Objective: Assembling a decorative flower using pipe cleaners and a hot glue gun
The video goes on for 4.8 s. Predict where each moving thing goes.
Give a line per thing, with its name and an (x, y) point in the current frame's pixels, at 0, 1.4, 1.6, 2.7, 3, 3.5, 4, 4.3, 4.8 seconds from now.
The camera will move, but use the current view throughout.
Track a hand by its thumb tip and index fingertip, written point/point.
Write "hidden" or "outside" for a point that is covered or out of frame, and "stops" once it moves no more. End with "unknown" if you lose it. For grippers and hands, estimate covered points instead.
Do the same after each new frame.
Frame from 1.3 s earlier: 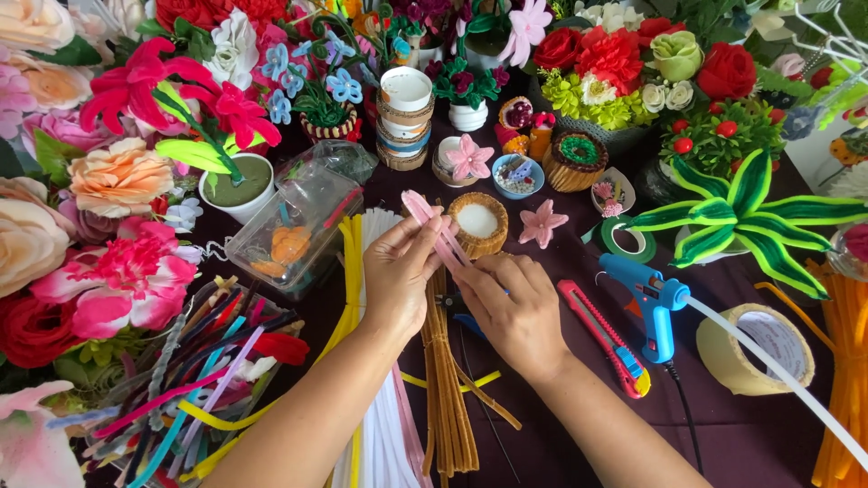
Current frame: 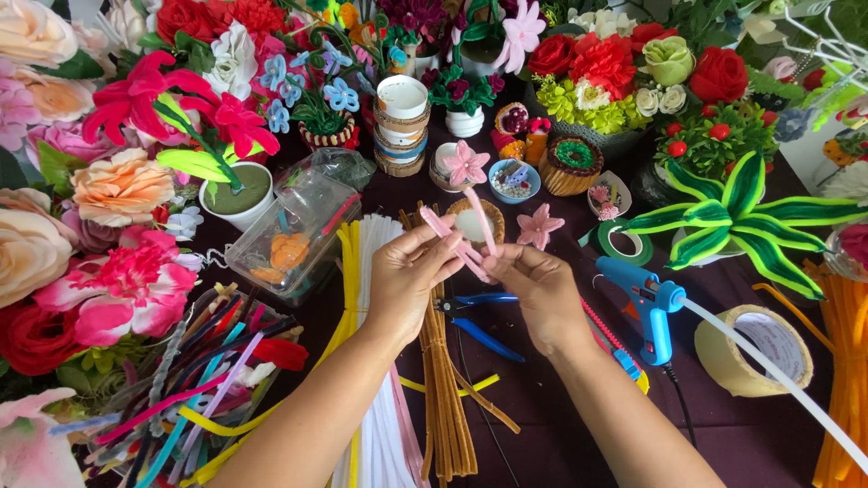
short pink pipe cleaner bunch (flower in progress): (456, 244) (465, 253) (461, 245) (460, 270) (462, 268) (460, 264) stops
left hand: (459, 238)/(452, 217) (471, 250)/(467, 233) (462, 245)/(458, 224) (467, 251)/(467, 236) (476, 259)/(472, 237) (470, 251)/(474, 241) stops
right hand: (484, 261)/(483, 251) (468, 272)/(463, 270) (482, 261)/(478, 261) (469, 281)/(460, 274) (468, 281)/(466, 273) (473, 275)/(480, 275) (470, 281)/(478, 283) (482, 263)/(479, 269) (475, 271)/(470, 284)

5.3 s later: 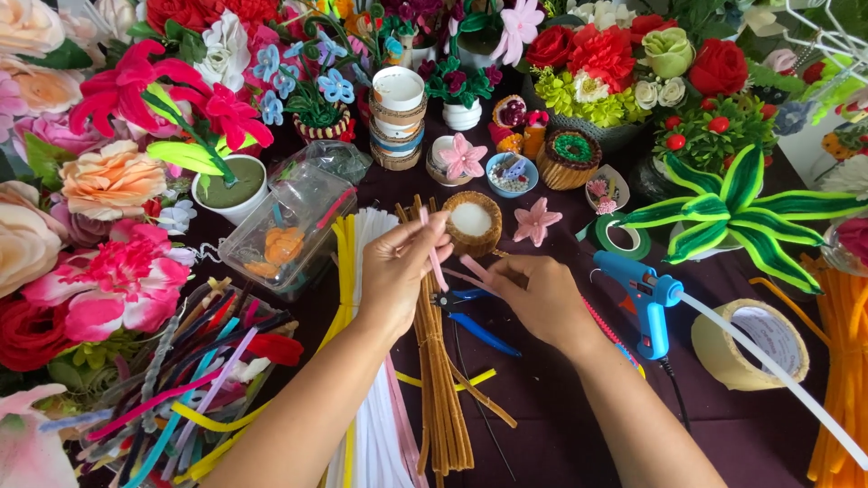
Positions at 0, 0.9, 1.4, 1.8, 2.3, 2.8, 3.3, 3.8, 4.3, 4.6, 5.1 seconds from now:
short pink pipe cleaner bunch (flower in progress): (433, 249) (458, 277) (457, 274) (463, 256) (472, 248) (460, 244) (440, 230) (439, 241) (446, 256) (455, 267) (470, 253)
short pink pipe cleaner piece: (476, 268) hidden hidden hidden hidden hidden (479, 266) (483, 236) (458, 250) (472, 277) (474, 249)
left hand: (442, 226)/(445, 213) (475, 247)/(473, 242) (472, 249)/(469, 245) (477, 250)/(474, 244) (478, 240)/(487, 246) (473, 242)/(477, 239) (452, 234)/(453, 221) (443, 232)/(445, 207) (455, 233)/(459, 225) (468, 248)/(472, 240) (478, 257)/(475, 236)
right hand: (491, 275)/(486, 276) (456, 289)/(439, 280) (459, 288)/(454, 285) (456, 266)/(454, 270) (470, 261)/(472, 269) (473, 261)/(466, 273) (502, 268)/(502, 263) (507, 262)/(500, 261) (490, 257)/(476, 240) (477, 275)/(468, 271) (469, 262)/(467, 267)

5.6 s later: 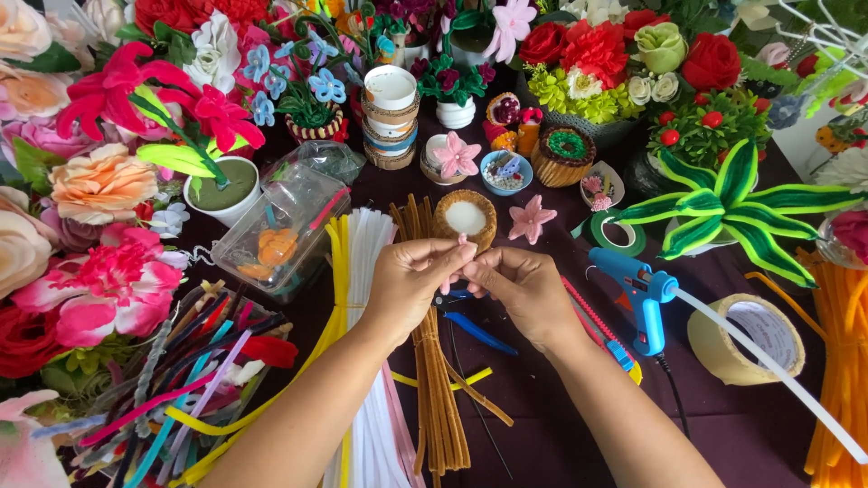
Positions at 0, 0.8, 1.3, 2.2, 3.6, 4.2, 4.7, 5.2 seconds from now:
short pink pipe cleaner bunch (flower in progress): (456, 260) (450, 246) (463, 248) (466, 249) (455, 247) (467, 248) (481, 253) (475, 254)
left hand: (470, 251)/(472, 243) (452, 236)/(456, 231) (472, 249)/(469, 238) (461, 260)/(464, 239) (438, 242)/(443, 211) (452, 260)/(442, 197) (469, 277)/(458, 207) (462, 274)/(459, 219)
right hand: (459, 265)/(464, 275) (489, 247)/(471, 256) (448, 276)/(457, 255) (462, 276)/(471, 246) (480, 261)/(475, 261) (493, 250)/(490, 245) (470, 258)/(477, 250) (473, 260)/(482, 252)

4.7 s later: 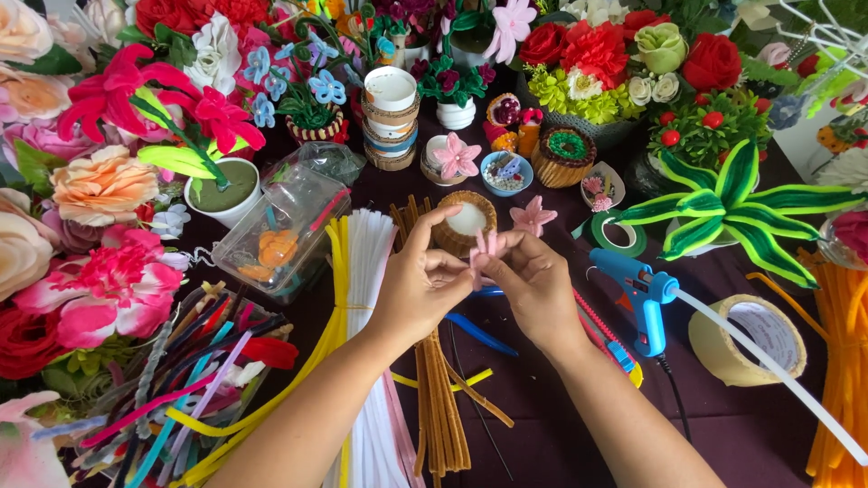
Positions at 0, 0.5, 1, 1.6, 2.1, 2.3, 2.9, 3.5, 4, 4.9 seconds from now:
short pink pipe cleaner bunch (flower in progress): (481, 253) (476, 254) (481, 256) (481, 256) (462, 251) (464, 253) (472, 257) (442, 246) (438, 249) (472, 254)
short pink pipe cleaner piece: (476, 280) (476, 280) (476, 280) (476, 280) (476, 280) (476, 280) (476, 280) (476, 280) (472, 276) (491, 252)
left hand: (470, 277)/(458, 207) (463, 275)/(459, 220) (473, 270)/(475, 248) (477, 276)/(485, 256) (451, 244)/(449, 222) (454, 245)/(455, 226) (467, 256)/(468, 236) (462, 245)/(454, 221) (457, 242)/(454, 223) (471, 255)/(472, 235)
right hand: (471, 258)/(477, 251) (473, 261)/(483, 253) (474, 255)/(485, 249) (479, 250)/(489, 242) (468, 264)/(470, 256) (467, 264)/(470, 256) (457, 272)/(462, 256) (498, 259)/(500, 254) (490, 268)/(493, 271) (481, 259)/(489, 273)

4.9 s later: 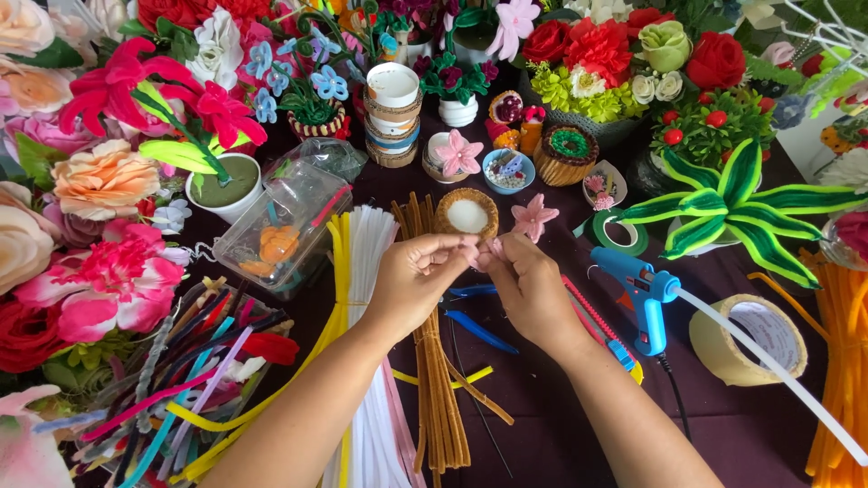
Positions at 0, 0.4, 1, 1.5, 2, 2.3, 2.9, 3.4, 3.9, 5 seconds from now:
short pink pipe cleaner bunch (flower in progress): (475, 252) (457, 248) (461, 250) (471, 259) (484, 252) (491, 259) (493, 260) (488, 250) stops
short pink pipe cleaner piece: (495, 249) (500, 274) (481, 252) (464, 287) hidden hidden hidden hidden hidden hidden
left hand: (473, 253)/(475, 233) (454, 238)/(460, 223) (454, 230)/(459, 216) (455, 240)/(462, 240) (465, 243)/(471, 242) (467, 239)/(474, 227) (486, 267)/(496, 280) (473, 261)/(484, 281) (479, 264)/(483, 291) (475, 266)/(488, 291)
right hand: (483, 257)/(491, 271) (501, 257)/(474, 249) (472, 262)/(474, 251) (480, 253)/(471, 244) (512, 240)/(513, 238) (505, 242)/(507, 245) (500, 241)/(501, 247) (512, 235)/(502, 239) (508, 237)/(510, 241) (506, 237)/(502, 230)

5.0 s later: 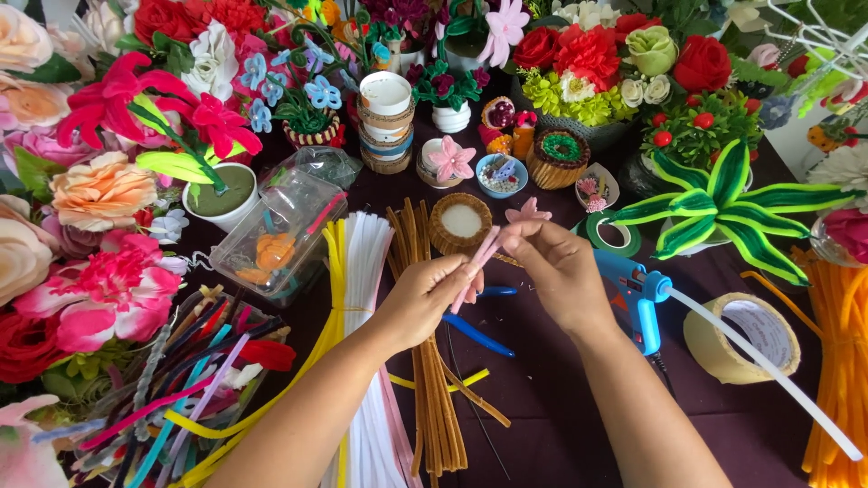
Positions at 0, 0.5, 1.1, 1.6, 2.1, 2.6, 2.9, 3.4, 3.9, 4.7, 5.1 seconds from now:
short pink pipe cleaner bunch (flower in progress): (481, 255) (484, 267) (489, 258) (489, 255) (481, 252) (493, 274) (490, 277) (486, 263) (486, 264) (494, 297) (481, 261)
left hand: (468, 267)/(481, 292) (473, 273)/(485, 298) (475, 261)/(490, 281) (472, 262)/(486, 282) (462, 256)/(478, 274) (479, 276)/(487, 303) (480, 277)/(493, 302) (479, 277)/(491, 293) (476, 276)/(489, 290) (488, 299)/(498, 323) (477, 283)/(494, 282)
right hand: (498, 238)/(494, 232) (482, 251)/(481, 253) (493, 243)/(490, 254) (504, 234)/(498, 247) (467, 267)/(465, 252) (490, 271)/(477, 264) (490, 276)/(483, 272) (483, 270)/(485, 274) (543, 236)/(509, 213) (497, 295)/(494, 292) (489, 270)/(494, 275)

